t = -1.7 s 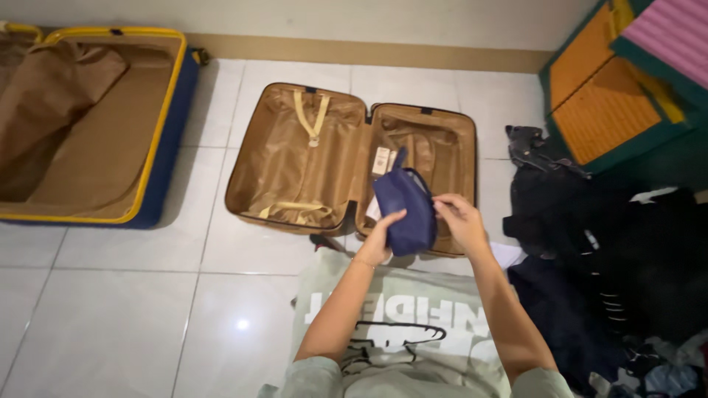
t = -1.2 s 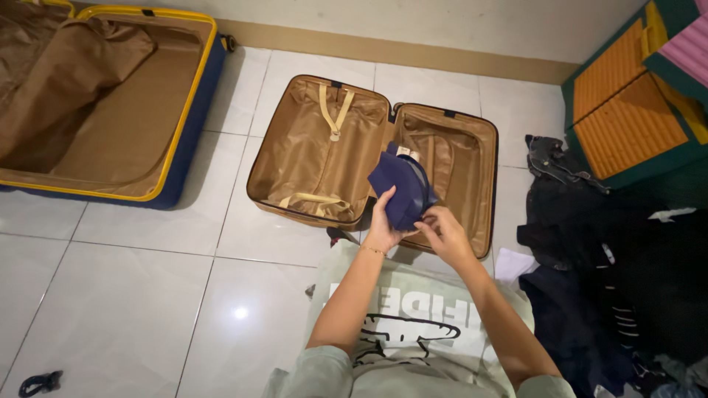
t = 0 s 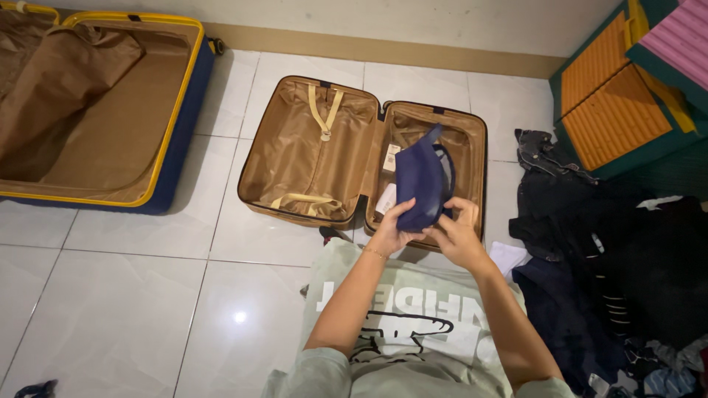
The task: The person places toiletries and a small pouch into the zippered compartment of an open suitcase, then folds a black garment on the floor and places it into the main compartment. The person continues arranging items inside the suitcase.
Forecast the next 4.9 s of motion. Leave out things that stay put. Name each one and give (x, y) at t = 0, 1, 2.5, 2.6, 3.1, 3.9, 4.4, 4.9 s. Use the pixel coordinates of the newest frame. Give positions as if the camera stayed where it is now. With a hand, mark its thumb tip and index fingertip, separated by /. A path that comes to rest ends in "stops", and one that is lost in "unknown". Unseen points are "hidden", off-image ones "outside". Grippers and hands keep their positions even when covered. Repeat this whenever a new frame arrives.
navy blue zip pouch: (421, 186) (443, 199) (404, 214) (406, 212) (419, 222) (420, 206) (413, 207) (408, 211)
left hand: (410, 200)/(424, 203) (429, 193)/(411, 168) (400, 218)/(399, 217) (398, 217)/(397, 213) (406, 228)/(410, 220) (411, 221)/(407, 201) (405, 222)/(410, 216) (402, 231)/(407, 224)
right hand: (427, 232)/(428, 219) (450, 194)/(457, 192) (407, 207)/(412, 207) (408, 209)/(413, 209) (422, 208)/(423, 209) (421, 203)/(423, 206) (435, 202)/(436, 201) (432, 201)/(432, 201)

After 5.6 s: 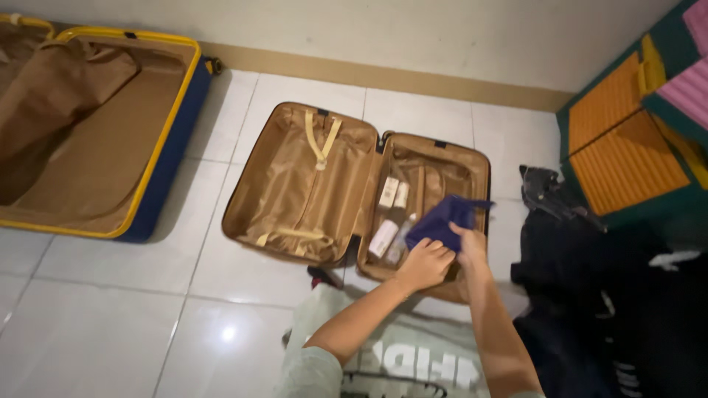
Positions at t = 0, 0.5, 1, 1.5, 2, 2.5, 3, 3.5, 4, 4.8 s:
navy blue zip pouch: (441, 224) (453, 219) (487, 192) (442, 217) (393, 201) stops
left hand: (446, 262)/(448, 256) (414, 224)/(413, 213) (409, 228)/(416, 206) (400, 209)/(409, 188) (422, 216)/(429, 196) (415, 208)/(411, 184) (408, 217)/(408, 190) (404, 230)/(411, 204) (410, 228)/(413, 200) (388, 263)/(390, 261)
right hand: (452, 223)/(452, 218) (457, 208)/(459, 203) (501, 186)/(507, 181) (450, 208)/(451, 203) (410, 193)/(405, 190) (436, 202)/(428, 210) (413, 228)/(411, 224) (407, 232)/(403, 227) (403, 237)/(403, 222) (394, 277)/(388, 263)

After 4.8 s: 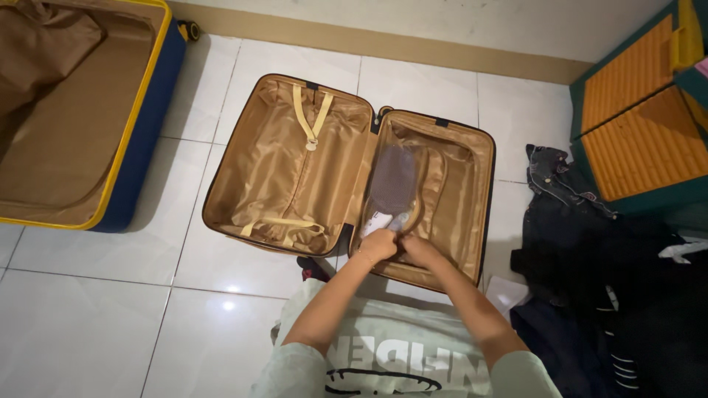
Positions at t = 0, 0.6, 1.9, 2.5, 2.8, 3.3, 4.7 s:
left hand: (392, 244)/(394, 242) (395, 253)/(394, 246) (430, 211)/(431, 206) (424, 202)/(422, 195) (417, 221)/(415, 220) (415, 230)/(411, 229) (331, 181)/(338, 186)
right hand: (398, 258)/(392, 243) (406, 247)/(397, 242) (416, 212)/(413, 198) (424, 213)/(420, 201) (422, 216)/(420, 211) (439, 166)/(440, 154) (340, 169)/(357, 144)

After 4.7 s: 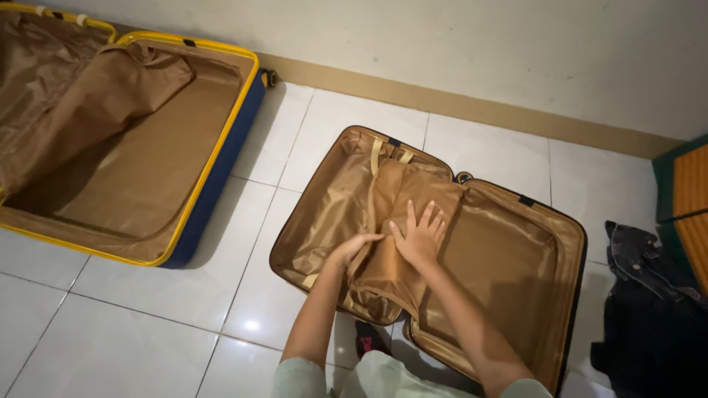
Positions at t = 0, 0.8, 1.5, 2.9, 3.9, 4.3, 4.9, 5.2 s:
small brown suitcase: (426, 252) (414, 244) (379, 193) (368, 168) stops
black garment: hidden hidden hidden outside outside (505, 303) (450, 290) (451, 303)
left hand: (382, 235)/(386, 240) (396, 250)/(405, 233) (354, 195)/(369, 176) outside/(613, 383) (591, 389)/(565, 312) (453, 286)/(441, 248) (446, 248)/(422, 227) (475, 247)/(470, 239)
right hand: (392, 224)/(412, 200) (408, 344)/(407, 314) (385, 273)/(375, 263) outside outside (611, 293)/(610, 277) (475, 260)/(485, 235) (477, 284)/(468, 262)

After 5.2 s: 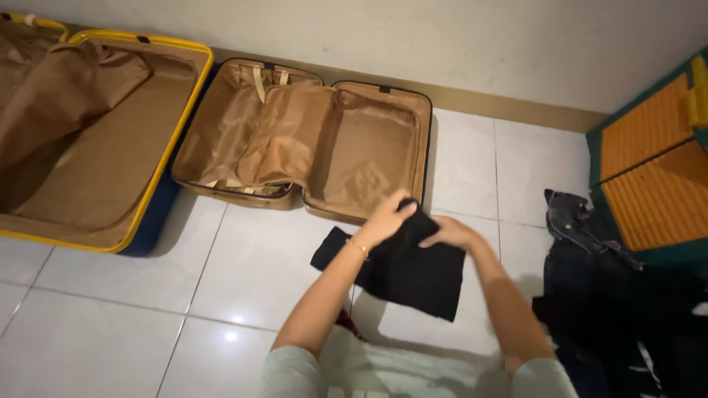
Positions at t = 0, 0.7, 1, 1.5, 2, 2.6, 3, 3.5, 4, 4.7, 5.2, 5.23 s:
black garment: (398, 263) (475, 295) (450, 297) (445, 233) (414, 275) (416, 267) (442, 216) (453, 284) (431, 300) (422, 228) (377, 241) (381, 241)
left hand: (414, 207)/(411, 201) (464, 277)/(462, 252) (430, 235)/(431, 220) (345, 218)/(376, 207) (369, 269)/(371, 265) (356, 296)/(367, 280) (334, 171)/(339, 153) (322, 226)/(313, 188) (323, 267)/(317, 249) (286, 151)/(283, 152) (230, 193)/(171, 144) (226, 191)/(166, 142)
right hand: (424, 247)/(418, 230) (489, 240)/(482, 234) (517, 336)/(507, 316) (580, 288)/(572, 263) (470, 297)/(473, 287) (466, 330)/(455, 306) (586, 229)/(583, 213) (624, 258)/(618, 246) (541, 321)/(545, 302) (591, 243)/(599, 234) (545, 231)/(544, 220) (548, 236)/(549, 223)

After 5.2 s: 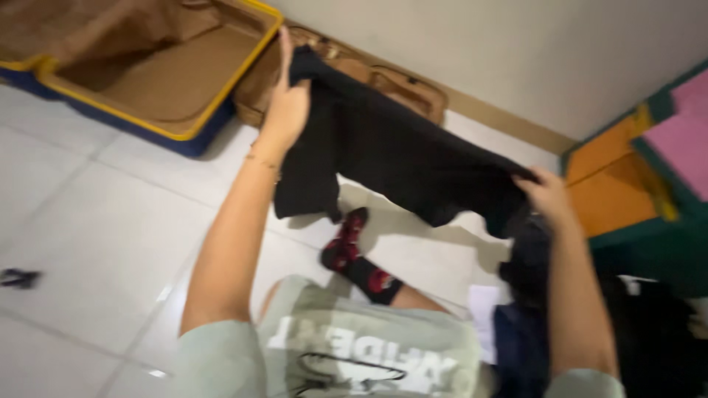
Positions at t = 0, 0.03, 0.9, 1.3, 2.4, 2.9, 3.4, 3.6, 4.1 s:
black garment: (393, 149) (396, 149) (398, 137) (389, 195) (358, 218) (361, 207) (376, 218) (367, 224) (371, 243)
left hand: (306, 74)/(280, 27) (304, 72)/(277, 25) outside (274, 71)/(281, 56) (251, 234)/(261, 237) (258, 195)/(240, 184) (261, 205)/(260, 202) (231, 216)/(228, 213) (252, 224)/(246, 213)
right hand: (515, 179)/(516, 173) (517, 182)/(519, 176) (589, 177)/(603, 168) (564, 176)/(573, 173) (462, 318)/(458, 308) (460, 268)/(474, 268) (468, 278)/(468, 284) (474, 303)/(476, 302) (311, 222)/(312, 214)

